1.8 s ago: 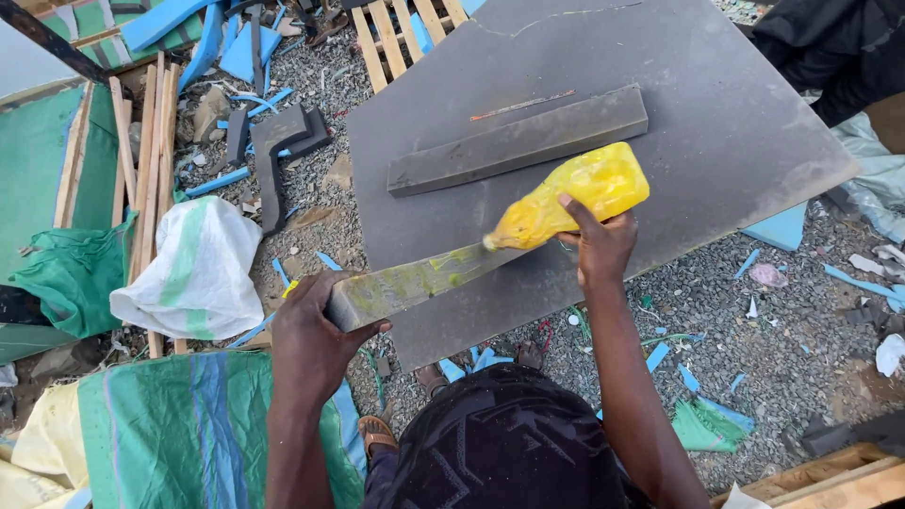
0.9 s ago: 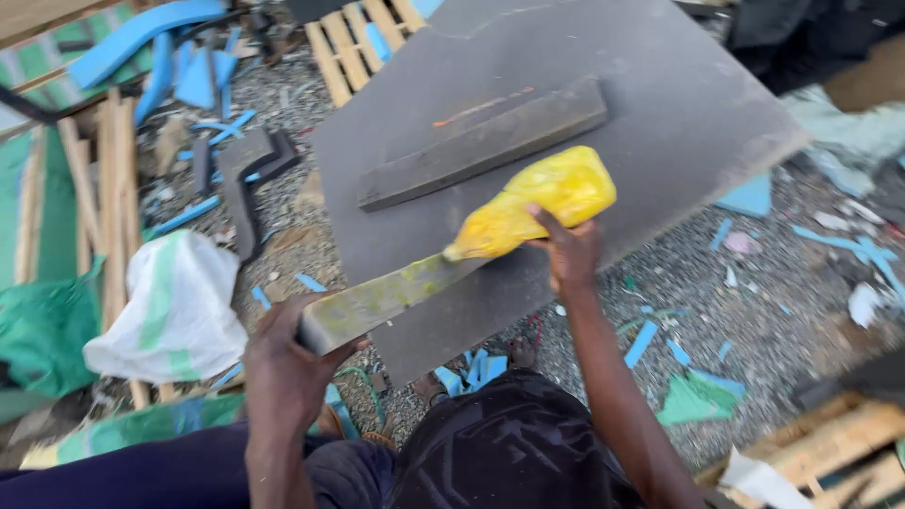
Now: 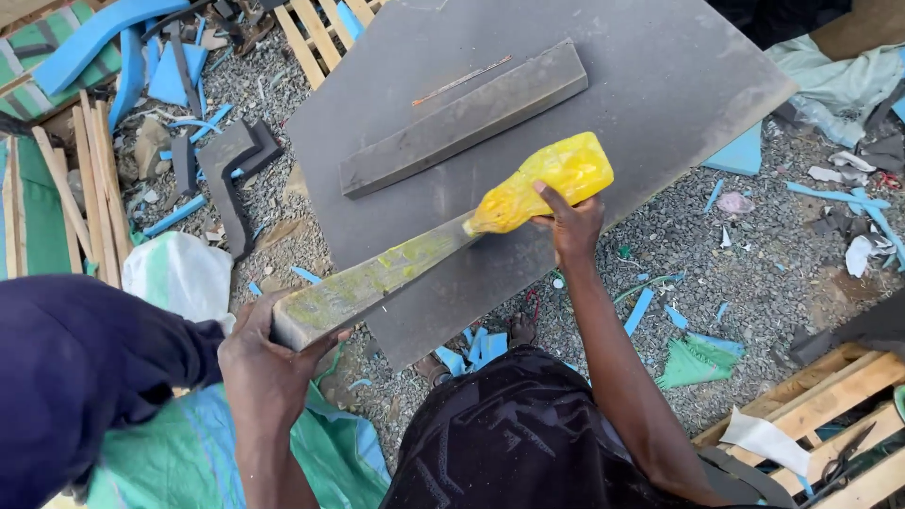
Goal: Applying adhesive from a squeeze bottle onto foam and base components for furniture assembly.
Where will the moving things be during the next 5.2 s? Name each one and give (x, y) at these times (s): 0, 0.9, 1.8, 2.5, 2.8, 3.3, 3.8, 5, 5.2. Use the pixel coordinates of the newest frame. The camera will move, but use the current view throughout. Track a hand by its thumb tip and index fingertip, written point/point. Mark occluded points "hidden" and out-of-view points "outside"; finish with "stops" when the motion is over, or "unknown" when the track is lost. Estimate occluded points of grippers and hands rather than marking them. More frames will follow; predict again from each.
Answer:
yellow adhesive squeeze bottle: (544, 182) (519, 180) (561, 200) (602, 179) (632, 182) (688, 218) (720, 233) (780, 123) (763, 103)
long dark gray foam slab with glue-coated edge: (379, 280) (386, 297) (397, 288) (428, 268) (419, 256) (480, 201) (496, 177) (563, 154) (551, 152)
left hand: (348, 327)/(305, 299) (358, 343)/(302, 308) (363, 346)/(311, 313) (393, 325)/(328, 295) (368, 343)/(307, 321) (412, 272)/(361, 239) (436, 244)/(386, 222) (526, 191)/(469, 180) (518, 195)/(456, 177)
right hand: (537, 186)/(559, 170) (510, 177)/(537, 167) (558, 197)/(584, 192) (612, 171)/(620, 176) (650, 179)/(653, 175) (706, 219)/(713, 215) (737, 233)/(745, 233) (812, 115)/(796, 120) (795, 94)/(785, 96)

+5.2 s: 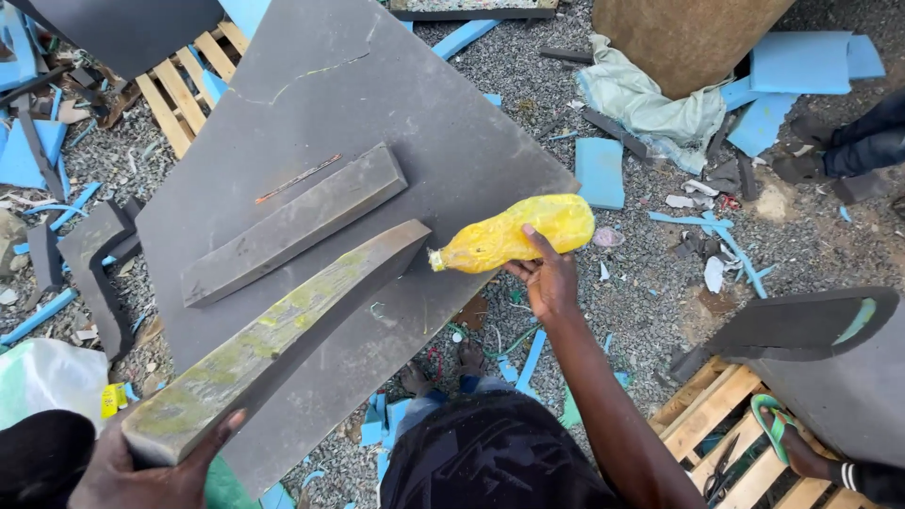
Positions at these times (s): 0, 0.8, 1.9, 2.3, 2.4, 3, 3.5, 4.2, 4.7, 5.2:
yellow adhesive squeeze bottle: (516, 235) (433, 227) (410, 190) (411, 200) (424, 197) (431, 175) (417, 181) (395, 201) (420, 179) (426, 171)
long dark gray foam slab with glue-coated edge: (290, 332) (253, 356) hidden hidden hidden (287, 368) (290, 372) (269, 377) (277, 361) (276, 363)
left hand: (235, 403)/(161, 397) (213, 441)/(153, 428) unknown
right hand: (529, 235)/(541, 220) (429, 235)/(456, 210) (406, 187)/(415, 178) (404, 195)/(418, 187) (415, 191)/(432, 183) (422, 183)/(439, 172) (405, 189)/(422, 166) (391, 208)/(397, 182) (411, 185)/(427, 163) (415, 175)/(436, 156)

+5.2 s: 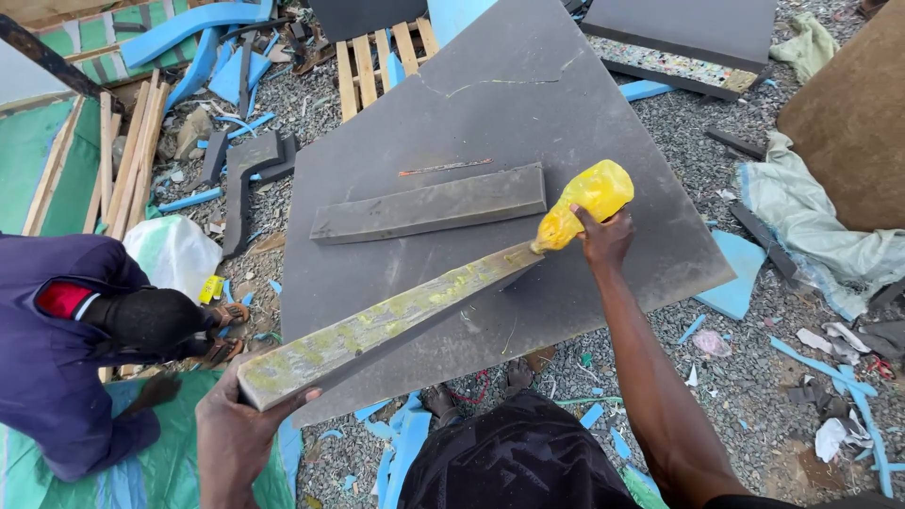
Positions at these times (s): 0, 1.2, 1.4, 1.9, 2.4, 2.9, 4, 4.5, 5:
yellow adhesive squeeze bottle: (584, 205) (600, 208) (606, 215) (596, 240) (684, 323) (807, 250) (869, 92) outside outside
long dark gray foam slab with glue-coated edge: (396, 320) (407, 337) (408, 342) (420, 356) (418, 361) (552, 230) (612, 101) (622, 76) (629, 96)
left hand: (316, 391)/(280, 360) (353, 410)/(316, 379) (363, 429)/(323, 398) (382, 460)/(339, 428) (374, 490)/(314, 476) (560, 387)/(499, 388) (676, 188)/(627, 205) (689, 140)/(648, 162) (725, 134)/(690, 178)
right hand: (574, 205)/(598, 195) (596, 208)/(615, 198) (605, 213)/(615, 204) (596, 244)/(612, 229) (700, 326)/(699, 307) (841, 245)/(810, 246) (893, 76)/(876, 77) outside outside

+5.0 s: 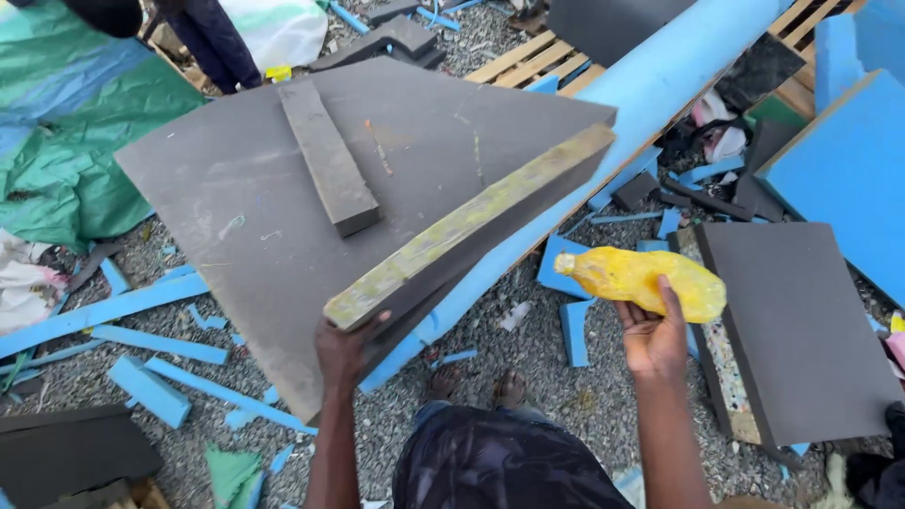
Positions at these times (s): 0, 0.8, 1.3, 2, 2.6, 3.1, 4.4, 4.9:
yellow adhesive squeeze bottle: (645, 281) (674, 262) (637, 200) (636, 78) (588, 122) (554, 177) (458, 410) (468, 390)
long dark gray foam slab with glue-coated edge: (474, 238) (486, 200) (497, 182) (489, 164) (468, 199) stops
left hand: (398, 311)/(356, 308) (427, 291)/(390, 285) (414, 271)/(385, 263) (412, 258)/(389, 257) (428, 341)/(403, 359) outside/(359, 504) (467, 394)/(442, 378) (490, 378)/(458, 363)
right hand: (667, 276)/(657, 279) (692, 258)/(688, 257) (657, 188)/(645, 186) (657, 62)/(635, 64) (603, 101)/(585, 107) (568, 160)/(548, 160) (506, 379)/(520, 403) (506, 422)/(468, 347)

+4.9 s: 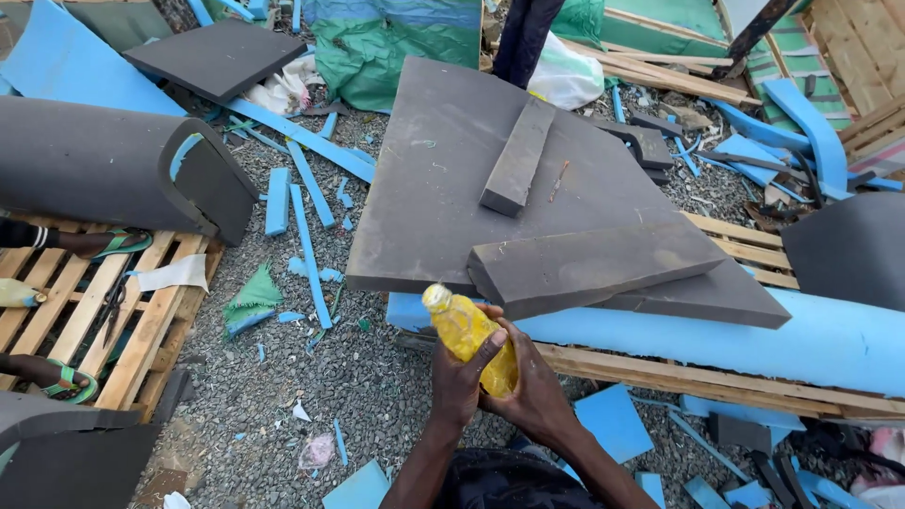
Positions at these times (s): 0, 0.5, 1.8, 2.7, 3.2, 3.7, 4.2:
yellow adhesive squeeze bottle: (472, 339) (475, 355) (495, 342) (399, 339) (290, 332) (232, 299) (77, 384)
left hand: (500, 335)/(487, 309) (497, 338)/(488, 326) (517, 357)/(495, 330) (403, 372)/(394, 349) (298, 330)/(292, 327) (236, 291)/(212, 304) (59, 378)/(67, 394)
right hand: (471, 396)/(499, 322) (469, 425)/(499, 340) (480, 424)/(481, 369) (412, 410)/(429, 364) (315, 386)/(323, 342) (271, 322)/(266, 297) (124, 394)/(130, 362)

